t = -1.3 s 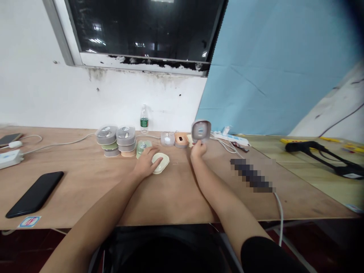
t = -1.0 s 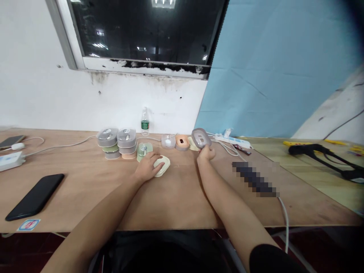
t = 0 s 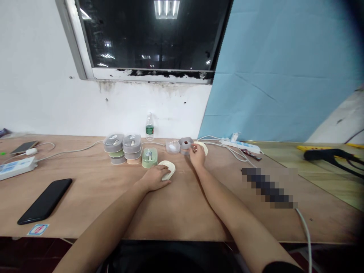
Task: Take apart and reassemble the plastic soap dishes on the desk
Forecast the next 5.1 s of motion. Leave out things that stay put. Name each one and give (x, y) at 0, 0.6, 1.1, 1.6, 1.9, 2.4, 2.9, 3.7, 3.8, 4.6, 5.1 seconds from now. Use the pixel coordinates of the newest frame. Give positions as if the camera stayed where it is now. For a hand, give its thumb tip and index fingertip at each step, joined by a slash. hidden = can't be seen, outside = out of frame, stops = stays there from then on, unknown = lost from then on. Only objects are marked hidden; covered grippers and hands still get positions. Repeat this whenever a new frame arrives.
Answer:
cream soap dish tray: (167, 170) (167, 170) (166, 170) (167, 170) (166, 170) (173, 164) (201, 140) (203, 147) (204, 148) (209, 145) (203, 152)
left hand: (171, 182)/(172, 173) (171, 182)/(172, 173) (171, 182)/(172, 173) (171, 182)/(172, 173) (171, 182)/(172, 173) (169, 167)/(172, 165) (158, 163)/(156, 155) (158, 168)/(154, 156) stops
right hand: (190, 149)/(191, 145) (186, 148)/(188, 142) (185, 149)/(189, 141) (186, 149)/(192, 142) (186, 149)/(193, 141) (180, 162)/(175, 153) (203, 150)/(203, 147) (210, 149)/(214, 147) (208, 150)/(214, 148) (215, 152)/(218, 146) (209, 158)/(207, 155)

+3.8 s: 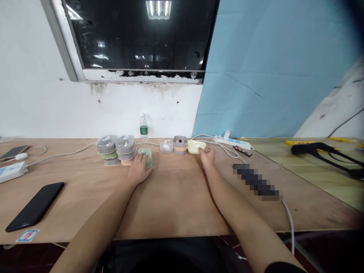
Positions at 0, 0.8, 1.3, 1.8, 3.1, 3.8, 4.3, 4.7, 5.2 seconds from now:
right hand: (201, 148)/(207, 146) (207, 149)/(210, 144) (202, 156)/(201, 153) unknown

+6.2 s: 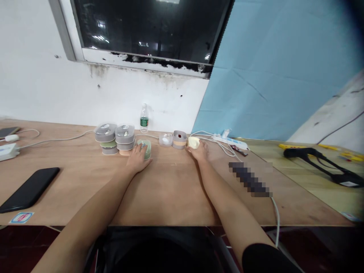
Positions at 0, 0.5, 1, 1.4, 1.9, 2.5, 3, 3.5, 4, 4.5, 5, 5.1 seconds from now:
clear soap dish lid: (144, 146) (146, 146) (147, 149) (156, 138) (162, 138) (164, 139) (167, 138) stops
green soap dish body: (146, 150) (147, 151) (148, 155) (149, 154) (148, 153) (147, 153) (150, 144) (142, 137) (153, 145) stops
cream soap dish tray: hidden hidden hidden hidden hidden hidden hidden (159, 132) (207, 137) (200, 138) (196, 141) (196, 141)
left hand: (151, 159)/(147, 146) (148, 152)/(148, 146) (150, 149)/(149, 144) (150, 150)/(152, 139) (154, 160)/(151, 151) (153, 162)/(146, 152) (151, 151)/(150, 144) (143, 146)/(144, 140) (153, 154)/(154, 149) stops
right hand: (189, 147)/(199, 141) (166, 153)/(164, 149) (154, 158)/(154, 155) (151, 148)/(149, 144) (167, 141)/(163, 139) (167, 143)/(164, 140) (149, 159)/(148, 154) (162, 146)/(160, 144) (213, 142)/(210, 140) (203, 144)/(201, 145) (199, 146)/(199, 147) (197, 146)/(198, 146)

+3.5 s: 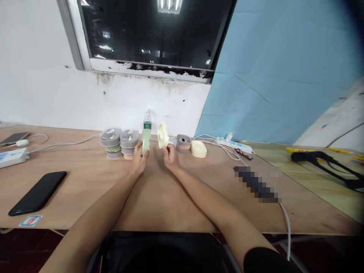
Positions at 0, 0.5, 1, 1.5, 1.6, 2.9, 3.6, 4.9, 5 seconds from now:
green soap dish body: (146, 141) (156, 149) (156, 149) (157, 149) (157, 149) (158, 150) (159, 151) (157, 148) (157, 147)
cream soap dish tray: (163, 136) (210, 141) (203, 141) (200, 145) (200, 144) (206, 145) (201, 145) stops
left hand: (147, 150)/(148, 144) (157, 158)/(157, 153) (157, 158)/(157, 153) (157, 159)/(157, 154) (158, 159)/(157, 154) (158, 159)/(158, 155) (158, 159)/(158, 155) (159, 159)/(158, 150) (159, 159)/(158, 147)
right hand: (165, 149)/(164, 148) (217, 146)/(214, 143) (207, 148)/(204, 148) (203, 150)/(202, 150) (201, 149)/(202, 150) (213, 145)/(211, 148) (204, 149)/(211, 148) (175, 154)/(174, 149) (164, 162)/(162, 156)

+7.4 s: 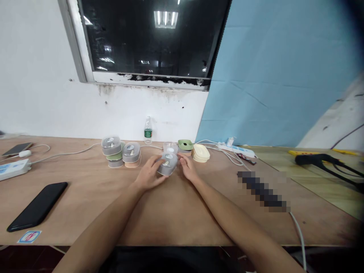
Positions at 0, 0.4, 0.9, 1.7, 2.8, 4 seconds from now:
clear soap dish lid: (168, 160) (167, 171) (169, 152) (168, 148) stops
gray soap dish body: (167, 166) (166, 177) (165, 177) (166, 173) (161, 162) (157, 159)
cream soap dish tray: hidden hidden hidden hidden (162, 167) (214, 147)
left hand: (166, 176)/(165, 160) (168, 186)/(166, 161) (162, 169)/(158, 151) (169, 186)/(168, 170) (155, 160)/(155, 170) (153, 160)/(156, 164)
right hand: (180, 159)/(176, 156) (171, 166)/(169, 162) (177, 151)/(175, 147) (173, 153)/(169, 149) (169, 164)/(169, 158) (215, 157)/(217, 155)

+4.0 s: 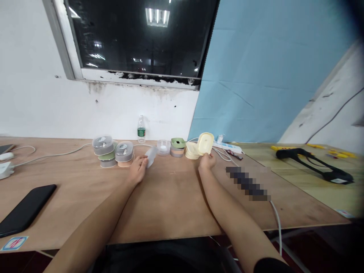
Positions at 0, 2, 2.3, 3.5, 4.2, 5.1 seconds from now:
gray soap dish body: (150, 157) (156, 162) (156, 162) (157, 163) (158, 162) (174, 132)
cream soap dish tray: (205, 144) (194, 147) stops
left hand: (146, 158)/(149, 162) (154, 167)/(156, 165) (154, 167)/(156, 165) (155, 167)/(157, 166) (156, 169)/(157, 163) (139, 153)/(144, 154)
right hand: (206, 154)/(207, 152) (204, 152)/(206, 149) (201, 152)/(206, 152) (194, 153)/(191, 150) (171, 162)/(167, 152) (175, 144)/(178, 136)

